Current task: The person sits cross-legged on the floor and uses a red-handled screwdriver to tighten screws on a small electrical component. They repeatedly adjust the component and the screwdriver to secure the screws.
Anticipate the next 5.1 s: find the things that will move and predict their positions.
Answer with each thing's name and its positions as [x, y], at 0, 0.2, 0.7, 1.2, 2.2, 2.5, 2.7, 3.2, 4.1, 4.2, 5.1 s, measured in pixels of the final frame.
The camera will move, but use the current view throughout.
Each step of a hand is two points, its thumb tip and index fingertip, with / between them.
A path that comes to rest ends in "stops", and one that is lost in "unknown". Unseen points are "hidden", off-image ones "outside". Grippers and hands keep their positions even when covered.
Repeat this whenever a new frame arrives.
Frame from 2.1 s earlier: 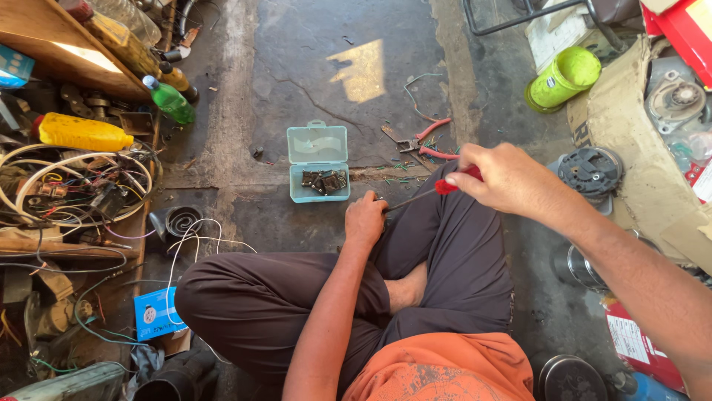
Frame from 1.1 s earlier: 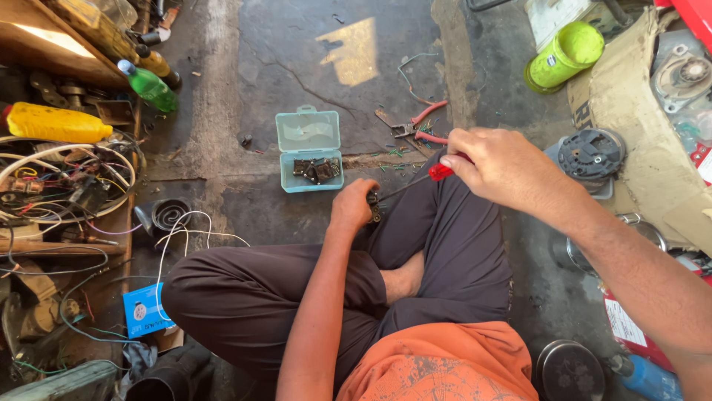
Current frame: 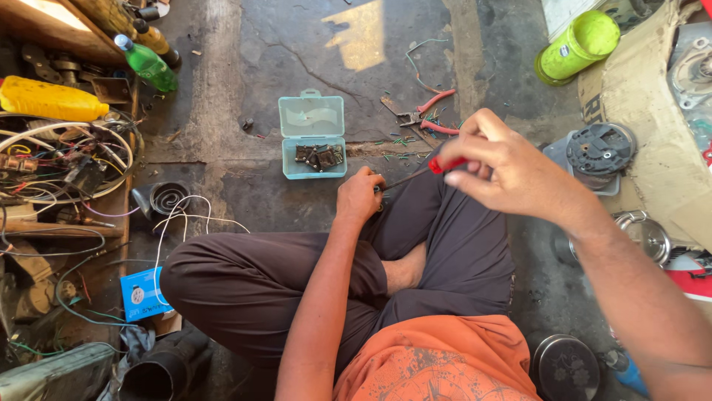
red-handled screwdriver: [435, 166] [433, 164] [448, 168] [443, 166] [437, 167] [436, 166] [436, 169] [435, 168] [438, 160] [434, 166] [414, 172]
left hand: [380, 193]/[384, 188] [377, 193]/[382, 185] [373, 196]/[381, 183] [370, 191]/[382, 177] [371, 192]/[388, 179] [372, 191]/[387, 179] [371, 190]/[379, 173] [373, 193]/[375, 169] [379, 189]/[379, 173] [373, 189]/[378, 174] [369, 192]/[381, 181]
right hand: [450, 184]/[443, 165] [451, 163]/[462, 131] [469, 153]/[486, 152] [452, 163]/[464, 146] [446, 164]/[457, 151] [443, 164]/[455, 149] [441, 159]/[467, 158] [442, 170]/[465, 178] [438, 154]/[460, 159] [438, 164]/[470, 168] [441, 177]/[444, 157]

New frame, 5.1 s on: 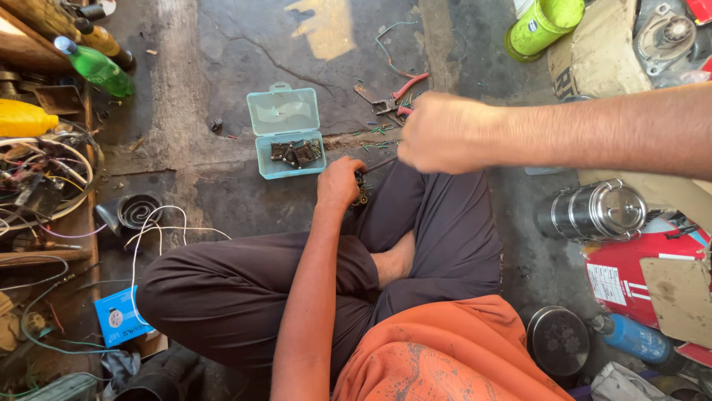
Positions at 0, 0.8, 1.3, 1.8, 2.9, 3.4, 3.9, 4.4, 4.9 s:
red-handled screwdriver: [395, 159] [407, 157] [398, 161] [407, 140] [388, 161] [417, 135] [410, 143] [412, 140] [421, 146]
left hand: [351, 184]/[363, 171] [355, 180]/[364, 170] [353, 182]/[363, 171] [355, 178]/[365, 169] [354, 182]/[365, 170] [349, 183]/[355, 155] [352, 185]/[354, 158] [355, 183]/[354, 166] [357, 180]/[361, 170]
right hand: [422, 161]/[423, 141] [423, 169]/[424, 146] [452, 156]/[426, 149] [405, 121]/[455, 154] [440, 156]/[410, 145] [425, 107]/[455, 111] [420, 132]/[424, 103] [427, 129]/[453, 120] [432, 127]/[456, 116]

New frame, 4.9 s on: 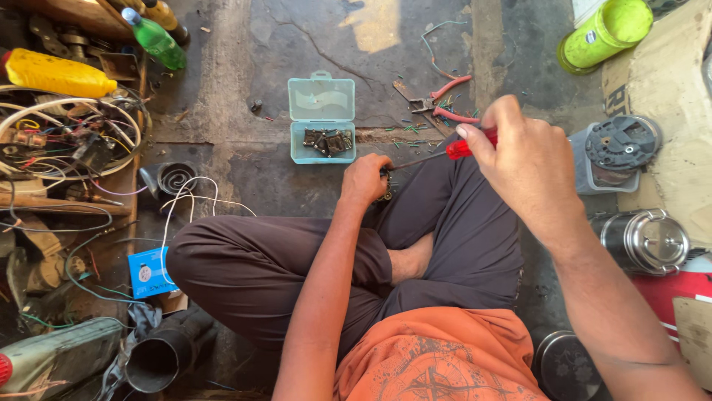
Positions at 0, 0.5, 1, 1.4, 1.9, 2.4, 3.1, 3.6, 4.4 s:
red-handled screwdriver: [454, 150] [455, 154] [448, 154] [447, 152] [451, 147] [447, 140] [440, 139] [436, 139] [415, 151]
left hand: [384, 177]/[389, 167] [384, 177]/[389, 167] [383, 177]/[388, 166] [385, 174]/[389, 167] [379, 173]/[389, 167] [377, 175]/[389, 161] [377, 176]/[390, 160] [373, 176]/[384, 153] [374, 177]/[391, 152]
right hand: [469, 133]/[495, 125] [466, 147]/[484, 141] [460, 165]/[459, 154] [471, 161]/[464, 162] [466, 160]/[468, 119] [463, 142]/[461, 128] [456, 143]/[453, 127] [446, 134]/[479, 140] [460, 142]/[450, 129]

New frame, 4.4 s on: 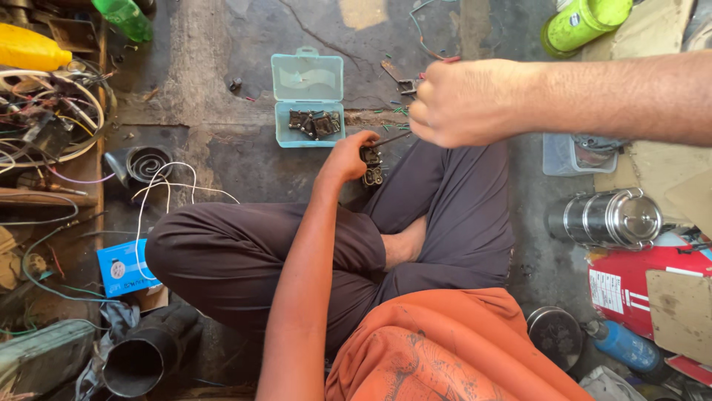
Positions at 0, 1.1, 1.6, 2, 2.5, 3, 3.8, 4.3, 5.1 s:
red-handled screwdriver: [407, 133] [440, 116] [442, 113] [434, 106] [436, 104] [432, 112] [424, 113] [431, 113] [433, 113]
left hand: [360, 162]/[376, 137] [380, 147]/[380, 138] [379, 145]/[375, 140] [381, 146]/[372, 140] [375, 148]/[372, 141] stops
right hand: [453, 123]/[443, 110] [451, 110]/[455, 105] [452, 82]/[476, 72] [450, 103]/[453, 81] [452, 116]/[446, 85] [460, 113]/[437, 89] [442, 113]/[445, 110] [450, 119]/[446, 107] [453, 103]/[475, 95]

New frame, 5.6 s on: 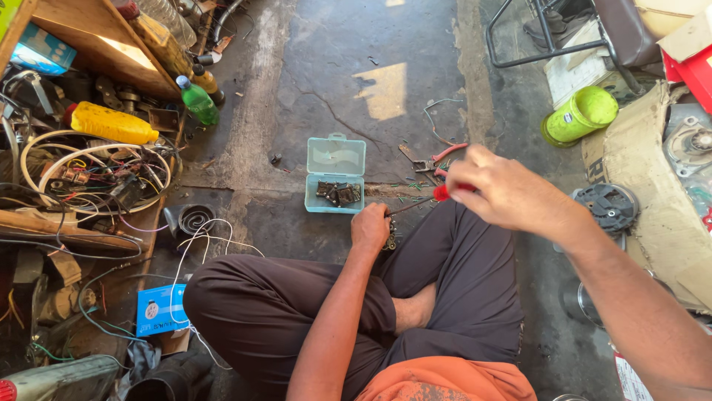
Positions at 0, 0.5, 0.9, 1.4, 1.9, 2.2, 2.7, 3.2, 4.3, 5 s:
red-handled screwdriver: [439, 194] [440, 193] [438, 189] [442, 195] [442, 187] [440, 198] [442, 192] [442, 210] [434, 217] [440, 227]
left hand: [390, 218]/[387, 214] [390, 219]/[385, 213] [390, 219]/[384, 214] [389, 219]/[384, 214] [385, 222]/[384, 215] [379, 224]/[384, 214] [374, 226]/[384, 214] [372, 235]/[384, 216] [367, 236]/[384, 227] [374, 230]/[391, 221]
right hand: [455, 198]/[455, 188] [449, 201]/[444, 177] [464, 188]/[452, 178] [467, 198]/[449, 169] [450, 193]/[460, 165] [466, 205]/[455, 201] [452, 200]/[457, 171] [454, 208]/[465, 200] [440, 216]/[453, 209] [449, 222]/[475, 225]

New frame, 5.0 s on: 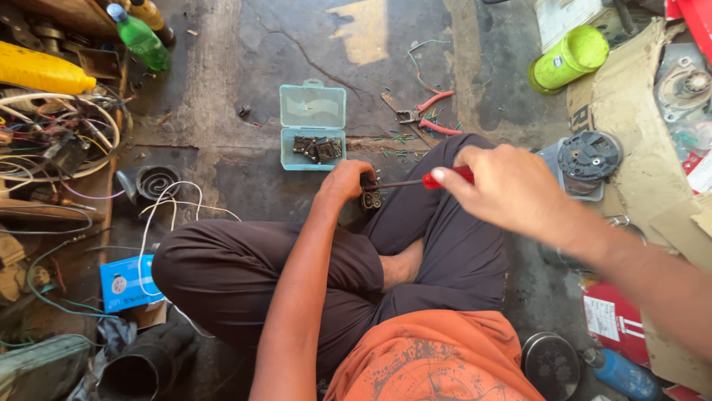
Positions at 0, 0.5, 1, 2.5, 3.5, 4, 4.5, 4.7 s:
red-handled screwdriver: [429, 180] [424, 193] [397, 179] [415, 169] stops
right hand: [439, 175]/[465, 176] [446, 207]/[454, 197] [412, 177]/[415, 152] [443, 178]/[439, 174] [440, 170]/[430, 169] [438, 177]/[423, 157] [435, 178]/[416, 141] [433, 163]/[445, 154]

